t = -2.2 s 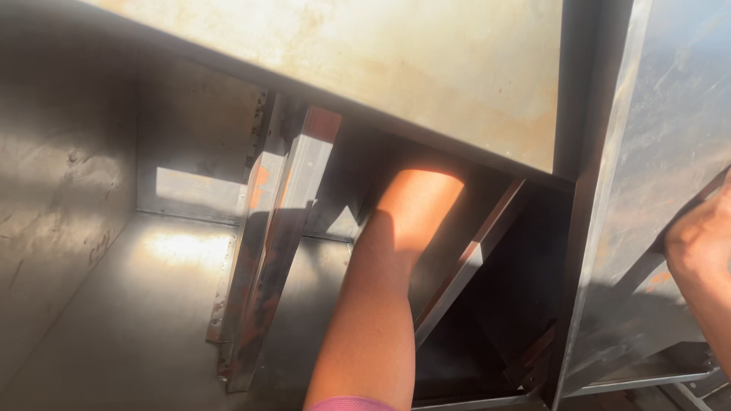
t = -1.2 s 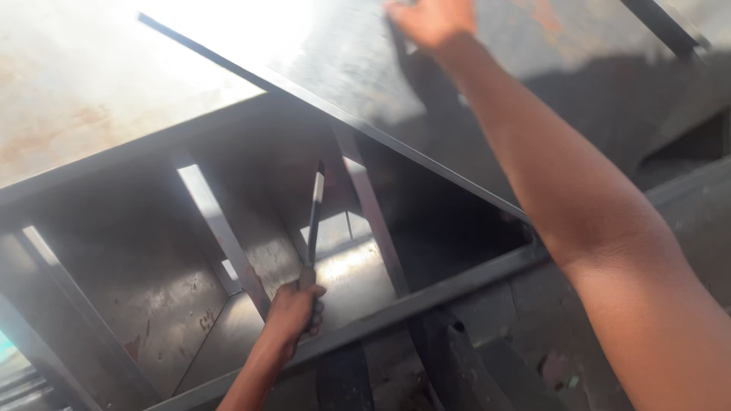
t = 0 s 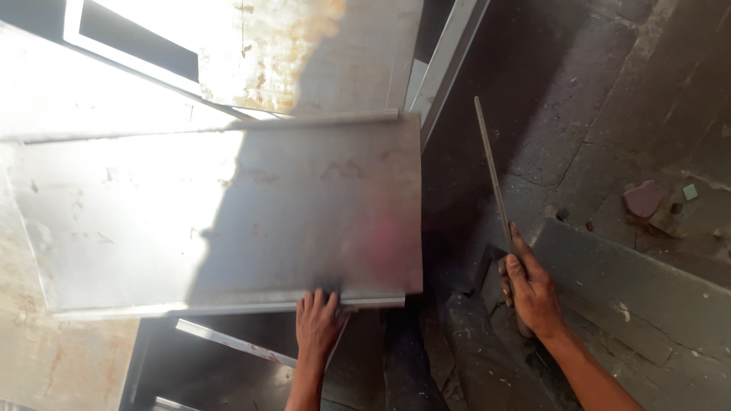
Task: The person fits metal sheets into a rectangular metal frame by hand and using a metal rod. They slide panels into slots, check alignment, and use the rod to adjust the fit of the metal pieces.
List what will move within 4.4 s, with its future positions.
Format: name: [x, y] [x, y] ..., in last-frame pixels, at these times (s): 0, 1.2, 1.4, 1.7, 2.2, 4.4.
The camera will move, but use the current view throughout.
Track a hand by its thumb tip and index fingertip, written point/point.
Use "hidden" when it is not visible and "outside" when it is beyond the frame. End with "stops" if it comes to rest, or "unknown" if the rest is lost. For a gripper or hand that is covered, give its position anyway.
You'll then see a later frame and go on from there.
long flat metal file: [501, 215] [380, 153] [381, 155] [381, 155] [381, 155] hidden
steel sheet panel with folded edges: [223, 215] [218, 250] [214, 247] [214, 245] [212, 247] outside
left hand: [353, 305]/[334, 294] [355, 165]/[344, 162] [355, 165]/[344, 162] [356, 164]/[346, 163] [358, 165]/[346, 163] outside
right hand: [502, 249]/[505, 218] [401, 191]/[396, 173] stops

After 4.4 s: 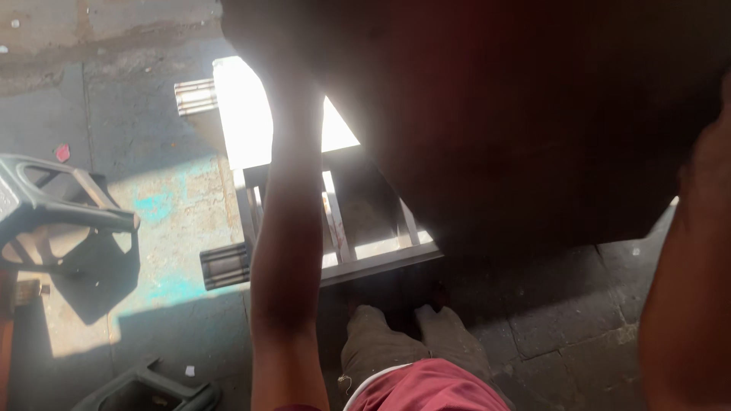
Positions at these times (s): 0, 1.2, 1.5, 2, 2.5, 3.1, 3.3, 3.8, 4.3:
steel sheet panel with folded edges: [514, 103] [357, 193] [355, 193] [355, 190] [375, 189] [381, 199] [338, 191] [445, 112] [424, 162]
left hand: [253, 41]/[247, 16] [288, 260]/[277, 265] [255, 228]/[234, 229] [247, 219]/[245, 227] [241, 216]/[238, 227] [220, 248]/[224, 254] [132, 226]/[106, 236] [271, 99]/[249, 110] [413, 202]/[402, 199]
right hand: [657, 90]/[695, 87] [369, 141]/[384, 135] [362, 155]/[373, 138] [367, 174]/[378, 150] [360, 166]/[369, 139] [360, 187]/[377, 172] [374, 182]/[396, 173] [527, 198]/[500, 214] [519, 248]/[522, 248]

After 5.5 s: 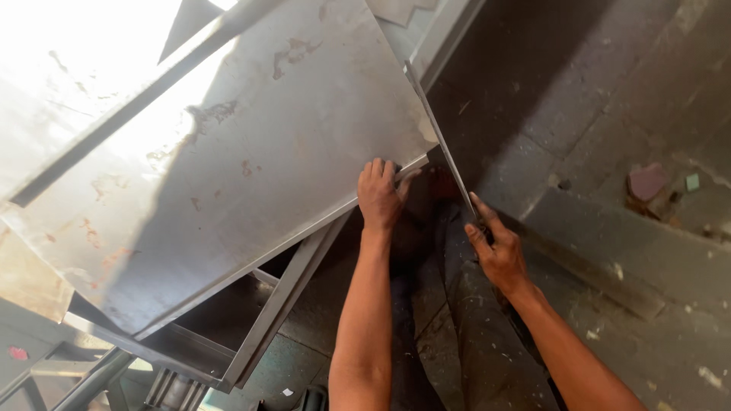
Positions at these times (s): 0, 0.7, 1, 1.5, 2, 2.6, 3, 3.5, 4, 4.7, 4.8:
long flat metal file: [450, 162] [447, 211] [409, 214] [392, 196] [416, 247] [383, 188] [388, 206] [384, 190] [405, 228] [393, 215] [372, 186]
steel sheet panel with folded edges: [223, 154] [229, 179] [250, 202] [244, 201] [248, 201] [247, 190] [255, 191] [245, 192] stops
left hand: [416, 169]/[393, 171] [372, 170]/[354, 184] [346, 148]/[308, 138] [351, 147]/[318, 138] [352, 147]/[318, 135] [345, 139]/[309, 125] stops
right hand: [469, 220]/[478, 188] [460, 236]/[453, 211] [417, 216]/[412, 190] [414, 210]/[408, 186] [431, 246]/[422, 228] [405, 196]/[398, 173] [421, 225]/[413, 199] [413, 210]/[404, 187] [417, 218]/[410, 205] [413, 215]/[403, 191] [399, 197]/[389, 174]

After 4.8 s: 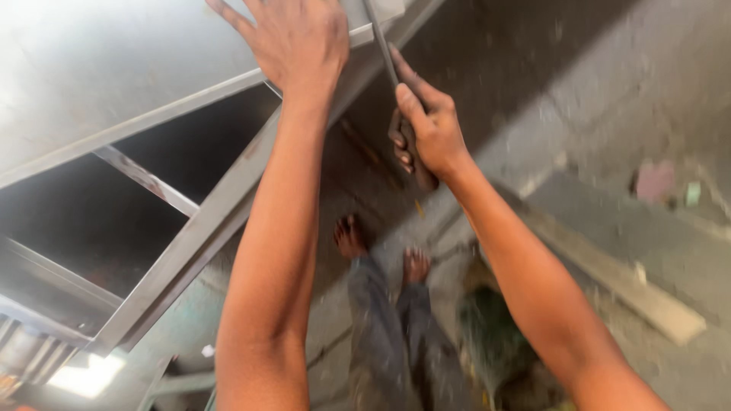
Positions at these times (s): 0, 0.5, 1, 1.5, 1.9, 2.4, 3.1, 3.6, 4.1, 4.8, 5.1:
long flat metal file: [386, 57] [416, 153] [399, 99] [403, 104] [417, 147] [397, 88] [387, 75] [397, 103] [456, 92] [382, 87] [421, 160]
steel sheet panel with folded edges: [154, 51] [169, 73] [130, 75] [123, 75] [119, 65] [127, 81] [140, 80] [140, 77] [144, 81] [142, 82] [131, 84]
left hand: outside [328, 20]/outside [331, 16]/outside [328, 13]/outside [320, 4]/outside [318, 7]/outside [317, 4]/outside outside [310, 13]/outside stops
right hand: [411, 115]/[401, 77] [445, 207]/[435, 170] [424, 164]/[414, 153] [430, 167]/[420, 136] [436, 186]/[422, 153] [420, 135]/[408, 126] [417, 129]/[407, 99] [423, 143]/[412, 114] [462, 130]/[455, 87] [427, 172]/[417, 134] [429, 174]/[416, 136]

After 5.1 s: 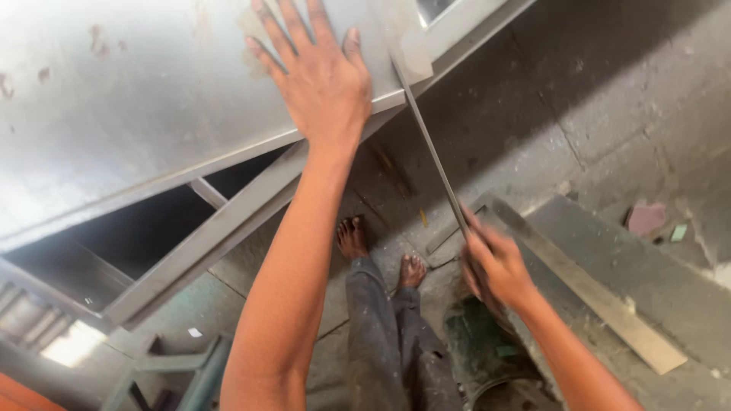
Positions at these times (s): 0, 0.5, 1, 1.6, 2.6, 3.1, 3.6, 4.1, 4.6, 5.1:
long flat metal file: [445, 185] [400, 76] [426, 105] [400, 128] [415, 152] [458, 168] [435, 166] [463, 140] [487, 58] [532, 88]
steel sheet panel with folded edges: [171, 80] [166, 78] [163, 79] [176, 122] [156, 103] [127, 87] [133, 68] [113, 67] [103, 64] [111, 62]
left hand: [353, 30]/outside [341, 20]/outside [342, 35]/outside [342, 62]/[297, 24] [349, 67]/[301, 15] [341, 66]/[292, 19] [336, 67]/[292, 21] [326, 71]/[293, 40] [331, 69]/[280, 51] [341, 71]/[283, 57]
right hand: [453, 200]/[442, 160] [434, 140]/[423, 108] [454, 155]/[443, 114] [426, 182]/[419, 147] [438, 192]/[429, 161] [474, 207]/[463, 173] [456, 191]/[436, 162] [503, 186]/[482, 155] [569, 88]/[529, 70] [613, 74]/[567, 67]

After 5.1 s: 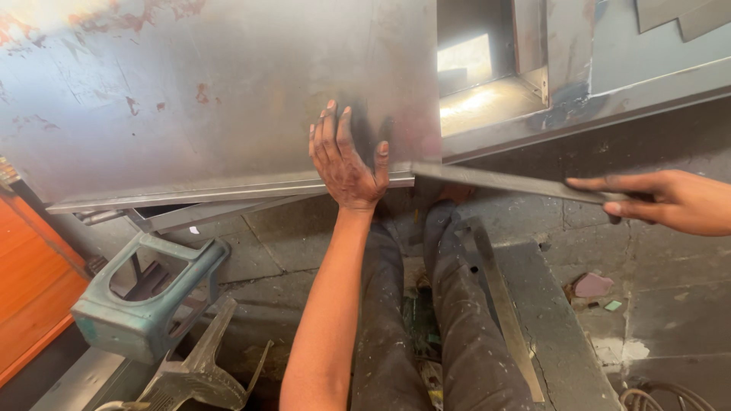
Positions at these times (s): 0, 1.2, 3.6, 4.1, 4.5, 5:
long flat metal file: [531, 187] [617, 261] hidden hidden hidden hidden
steel sheet panel with folded edges: [217, 86] [197, 83] [44, 53] [141, 40] [180, 70] [193, 53]
left hand: [385, 142]/[345, 110] [393, 170]/[366, 132] [137, 173]/[190, 125] [157, 200]/[176, 195] [84, 129]/[53, 135] [3, 112]/[11, 122]
right hand: [588, 212]/[565, 183] [637, 310]/[621, 268] outside outside outside outside

